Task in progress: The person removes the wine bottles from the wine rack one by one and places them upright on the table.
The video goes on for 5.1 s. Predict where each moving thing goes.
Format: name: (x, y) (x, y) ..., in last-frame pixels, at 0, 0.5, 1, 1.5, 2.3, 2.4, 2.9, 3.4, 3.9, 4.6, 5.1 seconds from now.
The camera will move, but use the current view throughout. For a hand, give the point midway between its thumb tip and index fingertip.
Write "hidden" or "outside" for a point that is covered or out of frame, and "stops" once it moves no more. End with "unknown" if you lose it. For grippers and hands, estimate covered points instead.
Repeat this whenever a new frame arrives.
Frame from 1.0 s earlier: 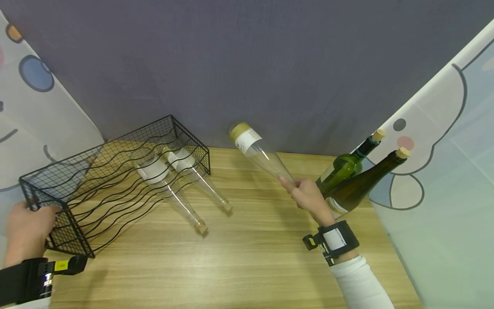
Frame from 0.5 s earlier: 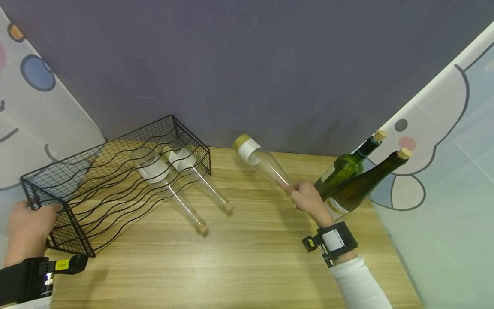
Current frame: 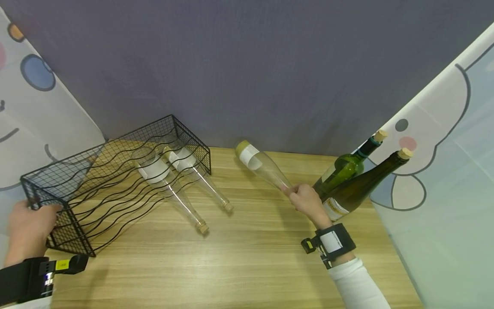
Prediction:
clear glass wine bottle with white label: (262, 167) (262, 169) (261, 172) (259, 173) (270, 162) (271, 162) (265, 164) (254, 169) (259, 172) (259, 174) (260, 176)
right hand: (285, 196) (285, 199) (286, 200) (285, 201) (308, 165) (315, 166) (302, 160) (273, 181) (252, 191) (259, 193) (263, 186)

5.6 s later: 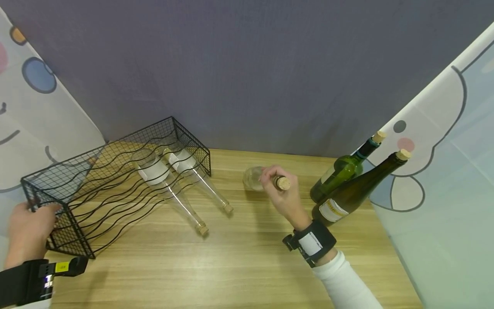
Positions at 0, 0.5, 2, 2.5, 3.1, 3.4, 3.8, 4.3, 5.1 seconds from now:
clear glass wine bottle with white label: (259, 179) (262, 182) (275, 198) (277, 199) (290, 201) (301, 203) (311, 206) (325, 215) (341, 223)
right hand: (263, 182) (265, 174) (281, 163) (286, 163) (303, 165) (317, 167) (332, 172) (350, 179) (374, 188)

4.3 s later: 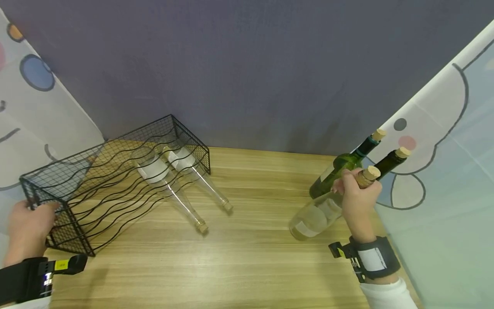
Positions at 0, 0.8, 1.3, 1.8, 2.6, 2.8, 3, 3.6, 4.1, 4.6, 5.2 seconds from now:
clear glass wine bottle with white label: (323, 213) (340, 220) (348, 223) (355, 224) (364, 225) (364, 226) (364, 225) (362, 224) stops
right hand: (350, 177) (373, 186) (383, 187) (394, 188) (405, 190) (404, 189) (402, 188) (410, 183) (442, 158) (390, 137) (300, 118)

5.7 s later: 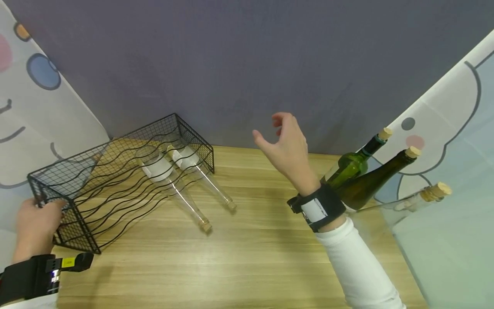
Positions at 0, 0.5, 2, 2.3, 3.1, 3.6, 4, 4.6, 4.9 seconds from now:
right hand: (262, 124) (226, 154) (191, 212) (190, 208) (192, 210) (190, 211) (193, 212) (195, 217) (197, 217)

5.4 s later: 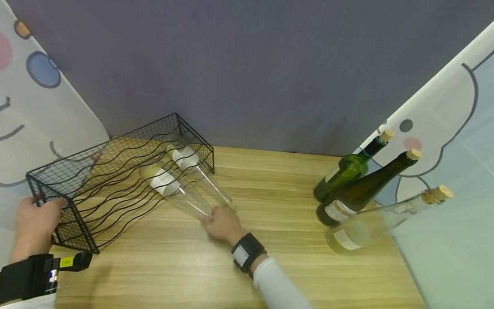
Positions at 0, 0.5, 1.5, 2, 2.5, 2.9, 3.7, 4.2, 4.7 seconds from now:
clear glass wine bottle with white label: (178, 191) (180, 193) (187, 195) (190, 196) (195, 197) (198, 198) (202, 198) (209, 195) (215, 199)
right hand: (202, 222) (205, 221) (212, 215) (216, 219) (223, 221) (228, 222) (235, 221) (244, 220) (252, 222)

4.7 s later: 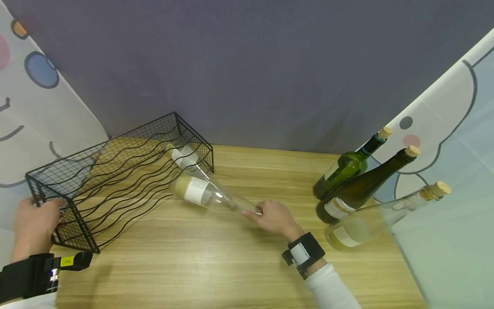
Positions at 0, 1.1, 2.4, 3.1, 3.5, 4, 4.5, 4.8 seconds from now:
clear glass wine bottle with white label: (215, 197) (227, 190) (245, 161) (262, 153) (268, 153) (273, 159) (275, 165) (274, 168)
right hand: (252, 220) (270, 215) (277, 192) (289, 184) (294, 188) (296, 191) (297, 197) (296, 199)

